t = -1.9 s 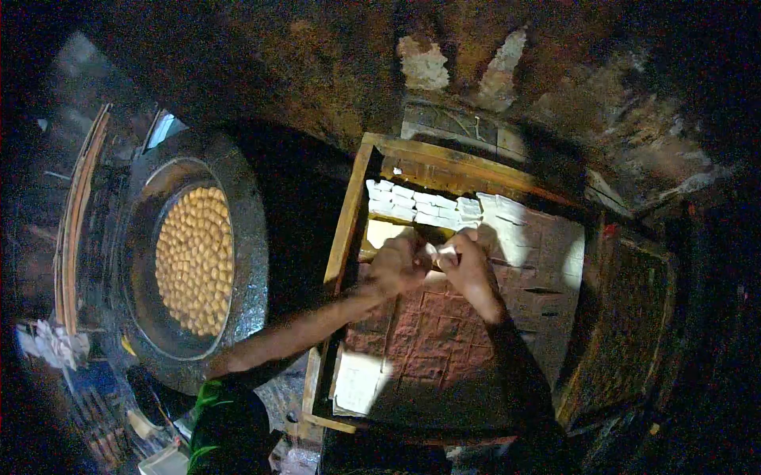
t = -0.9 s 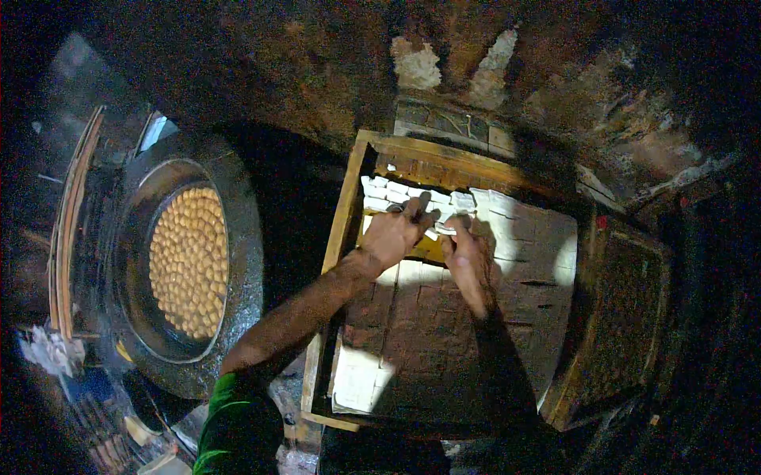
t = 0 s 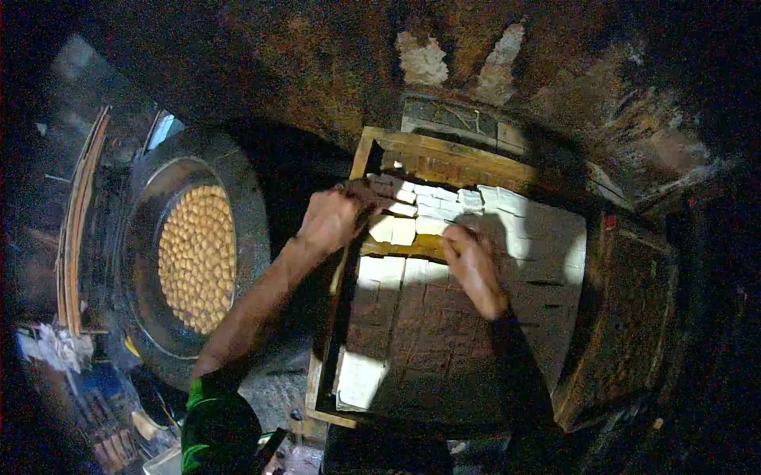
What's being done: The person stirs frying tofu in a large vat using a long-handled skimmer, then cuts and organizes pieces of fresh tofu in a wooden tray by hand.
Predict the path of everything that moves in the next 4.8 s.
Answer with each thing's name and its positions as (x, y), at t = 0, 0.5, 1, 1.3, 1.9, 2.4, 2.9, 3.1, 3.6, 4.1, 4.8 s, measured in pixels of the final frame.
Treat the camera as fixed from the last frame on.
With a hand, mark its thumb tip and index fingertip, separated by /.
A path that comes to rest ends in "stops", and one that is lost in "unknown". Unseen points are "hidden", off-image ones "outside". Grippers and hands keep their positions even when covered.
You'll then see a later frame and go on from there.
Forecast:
stack of white tofu pieces: (428, 201) (428, 201) (428, 201) (428, 201) (428, 201) (405, 199) (398, 199) (403, 197) (411, 201) (423, 201) (442, 206)
left hand: (379, 213)/(373, 202) (388, 240)/(372, 233) (385, 226)/(386, 233) (382, 222)/(389, 230) (375, 215)/(379, 193) (376, 212)/(389, 193) (374, 220)/(389, 168) (378, 213)/(392, 166) (393, 227)/(400, 171) (408, 222)/(406, 180) (431, 223)/(429, 185)
right hand: (442, 244)/(445, 239) (403, 235)/(401, 214) (410, 236)/(418, 218) (413, 227)/(415, 225) (413, 229)/(415, 213) (406, 224)/(413, 211) (399, 221)/(404, 164) (405, 220)/(406, 172) (424, 231)/(424, 165) (421, 226)/(427, 179) (441, 228)/(450, 189)

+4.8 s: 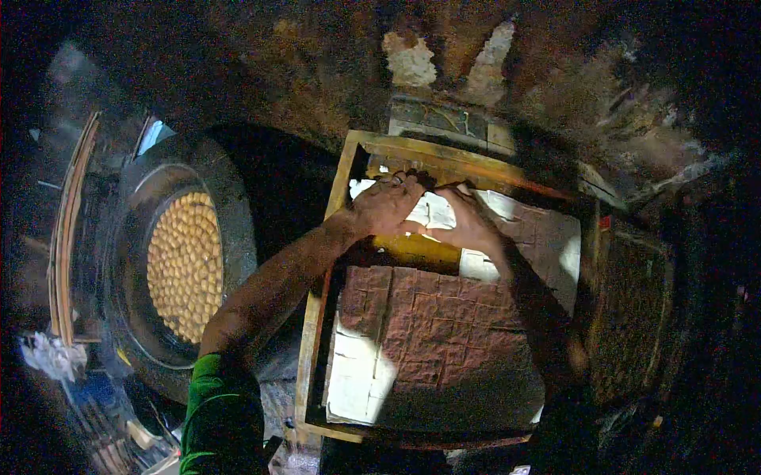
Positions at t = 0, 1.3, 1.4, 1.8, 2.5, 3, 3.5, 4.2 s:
stack of white tofu pieces: (430, 211) (410, 210) stops
stack of white tofu pieces: hidden (404, 278) (405, 276) (407, 279) (408, 287) (402, 294) (402, 303) (405, 307)
left hand: (418, 229)/(416, 190) (383, 283)/(377, 268) (384, 281)/(379, 263) (394, 293)/(396, 272) (406, 303)/(395, 279) (389, 292)/(385, 264) (390, 306)/(383, 281) (405, 320)/(403, 292)
right hand: (430, 234)/(438, 193) (419, 292)/(426, 269) (420, 290)/(427, 270) (412, 293)/(413, 265) (416, 296)/(417, 279) (410, 309)/(414, 280) (398, 321)/(404, 298) (412, 328)/(414, 299)

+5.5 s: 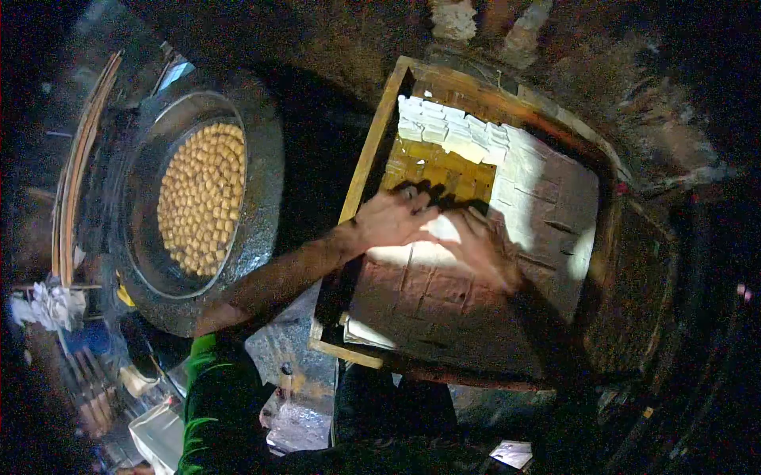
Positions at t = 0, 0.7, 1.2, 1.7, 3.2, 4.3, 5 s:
stack of white tofu pieces: (440, 226) (435, 242) (441, 248) (440, 247) (436, 266) (428, 277) (429, 285)
left hand: (435, 237)/(431, 210) (434, 246)/(416, 211) (440, 260)/(433, 224) (431, 259)/(433, 225) (436, 271)/(433, 238) (426, 306)/(426, 251) (410, 280)/(426, 258)
right hand: (440, 241)/(445, 213) (436, 260)/(446, 224) (437, 272)/(440, 233) (442, 271)/(451, 235) (433, 279)/(446, 249) (421, 304)/(432, 246) (456, 274)/(445, 262)

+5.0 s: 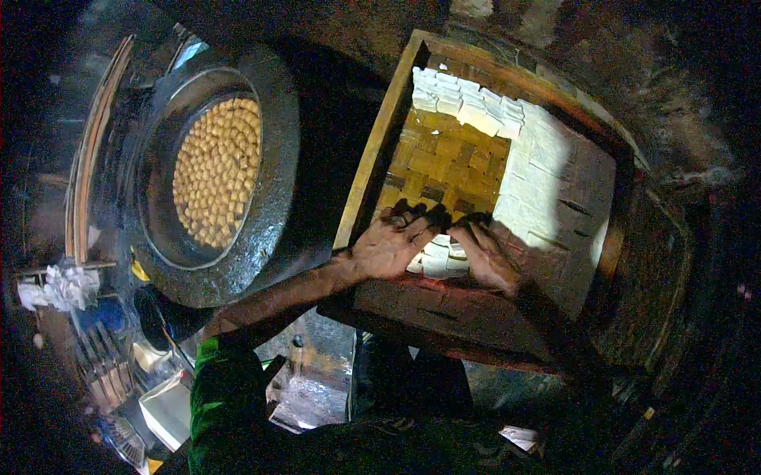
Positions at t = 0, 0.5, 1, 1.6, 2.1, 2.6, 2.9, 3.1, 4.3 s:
stack of white tofu pieces: (440, 255) (441, 237) (462, 139) (463, 141) (471, 145) (451, 138) (448, 134) (438, 130) (456, 132)
left hand: (420, 247)/(437, 226) (416, 250)/(438, 230) (442, 176)/(451, 125) (455, 173)/(459, 126) (464, 179)/(481, 138) (429, 168)/(439, 113) (424, 164)/(432, 118) (409, 161)/(418, 113) (454, 185)/(473, 173)
right hand: (468, 247)/(457, 234) (454, 253)/(450, 233) (465, 178)/(472, 127) (459, 179)/(471, 131) (487, 187)/(492, 143) (443, 176)/(456, 117) (442, 172)/(450, 123) (422, 165)/(438, 112) (488, 201)/(497, 185)

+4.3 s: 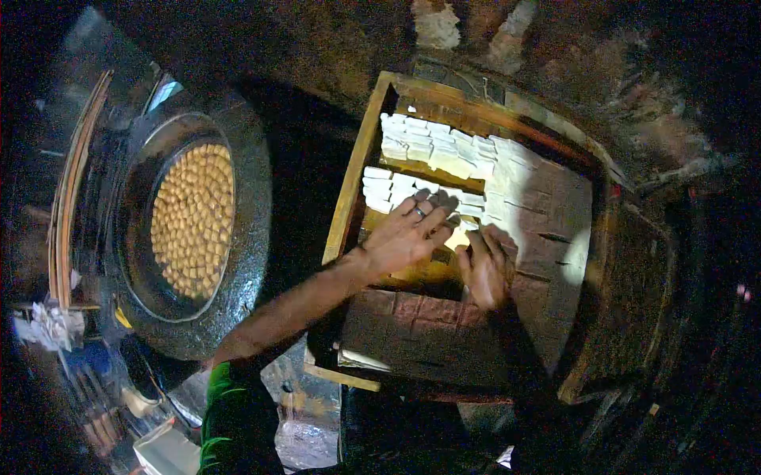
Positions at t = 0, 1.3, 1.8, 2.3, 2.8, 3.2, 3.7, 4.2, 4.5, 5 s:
white tofu piece: (459, 237) (463, 227) (441, 228) (432, 250) (424, 249) (421, 252) (418, 254) (414, 292) (430, 288) (420, 265)
white tofu piece: hidden hidden hidden hidden (438, 230) (438, 226) (433, 233) (428, 262) (434, 263) (443, 265)
left hand: (429, 239)/(448, 224) (435, 237)/(453, 216) (419, 232)/(438, 209) (414, 256)/(417, 241) (424, 256)/(418, 234) (415, 252)/(410, 231) (416, 262)/(417, 246) (411, 289)/(428, 260) (422, 297)/(435, 268) (409, 271)/(422, 252)
right hand: (465, 249)/(473, 232) (472, 236)/(475, 226) (449, 241)/(455, 224) (442, 257)/(441, 240) (433, 246)/(446, 234) (437, 246)/(446, 233) (431, 241)/(444, 233) (431, 268)/(425, 248) (435, 260)/(430, 242) (442, 275)/(445, 237)

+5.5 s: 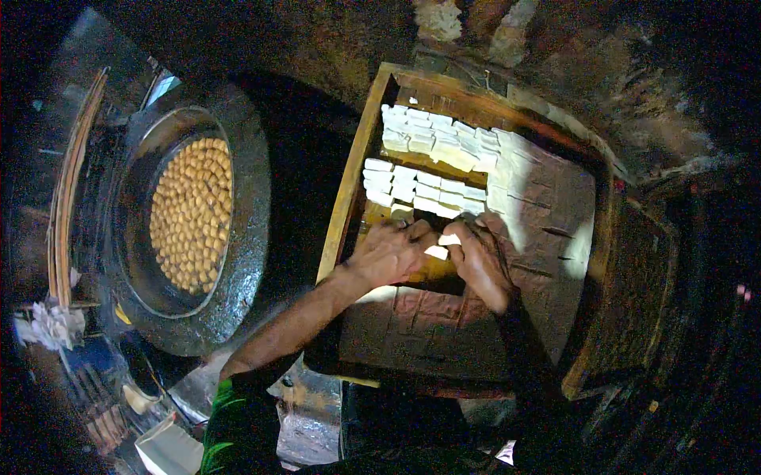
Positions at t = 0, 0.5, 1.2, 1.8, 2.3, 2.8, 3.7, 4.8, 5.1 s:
white tofu piece: (436, 252) (438, 217) (427, 213) (427, 213) hidden hidden hidden hidden hidden
white tofu piece: (449, 240) (454, 220) (451, 215) (451, 216) hidden hidden hidden hidden hidden
white tofu piece: (402, 214) (404, 217) (406, 221) (405, 236) (399, 243) (396, 210) stops
left hand: (423, 257)/(434, 238) (427, 221)/(437, 197) (409, 223)/(406, 202) (398, 246)/(392, 221) (389, 254)/(380, 232) (379, 229)/(386, 220) (378, 309)/(381, 291) (406, 326)/(410, 303) (398, 335)/(392, 315)
right hand: (457, 241)/(452, 229) (454, 227)/(455, 214) (449, 226)/(458, 206) (405, 244)/(413, 234) (396, 251)/(399, 237) (405, 215)/(399, 202) (424, 311)/(431, 288) (436, 326)/(423, 309) (425, 335)/(416, 326)

